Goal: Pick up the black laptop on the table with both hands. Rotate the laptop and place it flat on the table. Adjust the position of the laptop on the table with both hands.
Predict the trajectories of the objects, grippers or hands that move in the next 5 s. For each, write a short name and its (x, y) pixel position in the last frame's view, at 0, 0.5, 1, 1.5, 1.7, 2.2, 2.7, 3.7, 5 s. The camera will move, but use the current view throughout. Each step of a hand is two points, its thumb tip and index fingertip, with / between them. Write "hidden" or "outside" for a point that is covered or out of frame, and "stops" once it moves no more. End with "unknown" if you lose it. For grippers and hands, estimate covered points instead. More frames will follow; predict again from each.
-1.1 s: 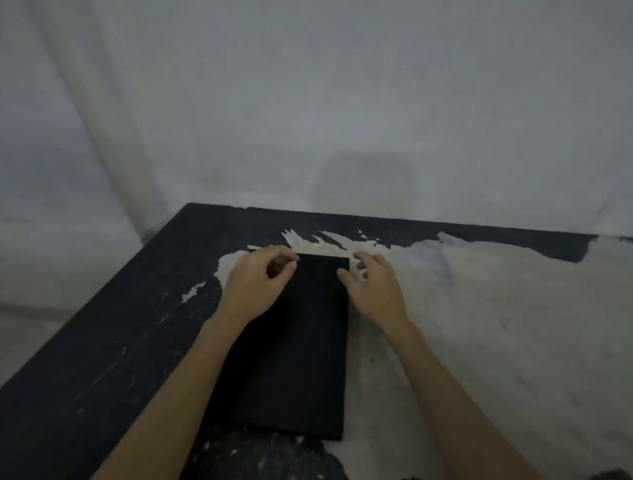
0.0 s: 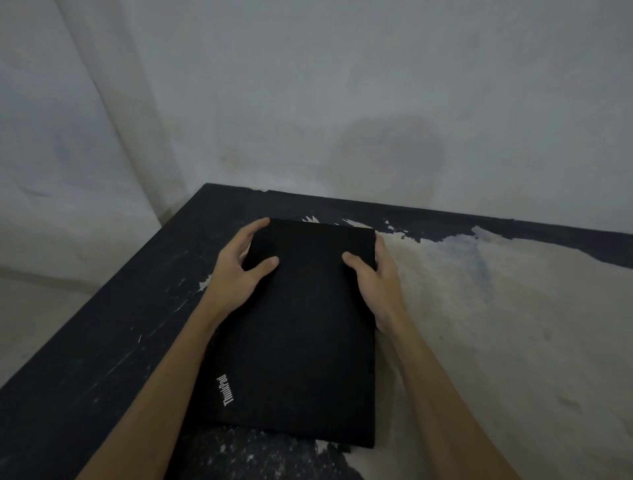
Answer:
black ThinkPad laptop: (300, 324) (344, 322) (359, 318) (360, 303) (362, 283) (380, 243) (410, 250) (441, 263) (446, 268)
left hand: (274, 260)/(271, 222) (314, 235)/(310, 214) (406, 205)/(377, 224) (401, 168)/(357, 199) (370, 129)/(330, 169) (287, 118)/(286, 164) (311, 165)/(304, 194) (375, 217)/(373, 216) (420, 305)/(387, 250)
right hand: (345, 252)/(369, 232) (383, 236)/(396, 214) (395, 230)/(404, 205) (393, 219)/(383, 204) (401, 217)/(389, 223) (464, 195)/(484, 184) (493, 214)/(526, 187) (499, 234)/(515, 224) (470, 296)/(498, 256)

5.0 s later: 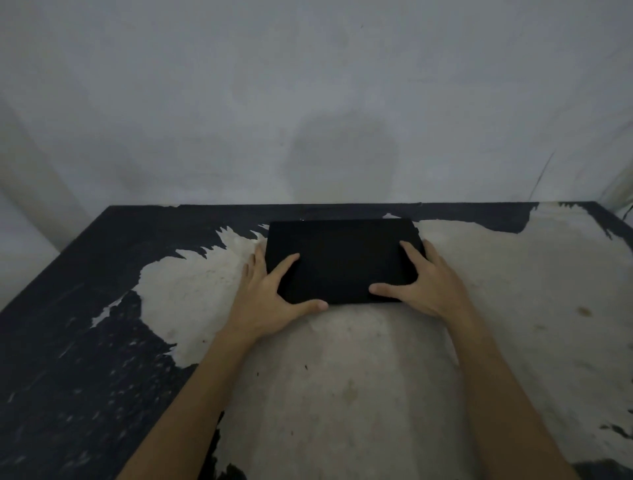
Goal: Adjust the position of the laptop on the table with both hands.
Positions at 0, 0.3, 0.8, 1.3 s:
black ThinkPad laptop: (345, 260) (346, 260) (345, 247) (344, 246)
right hand: (370, 284)/(402, 240) (383, 308)/(401, 250) (382, 292)/(397, 249) (378, 289)/(393, 246)

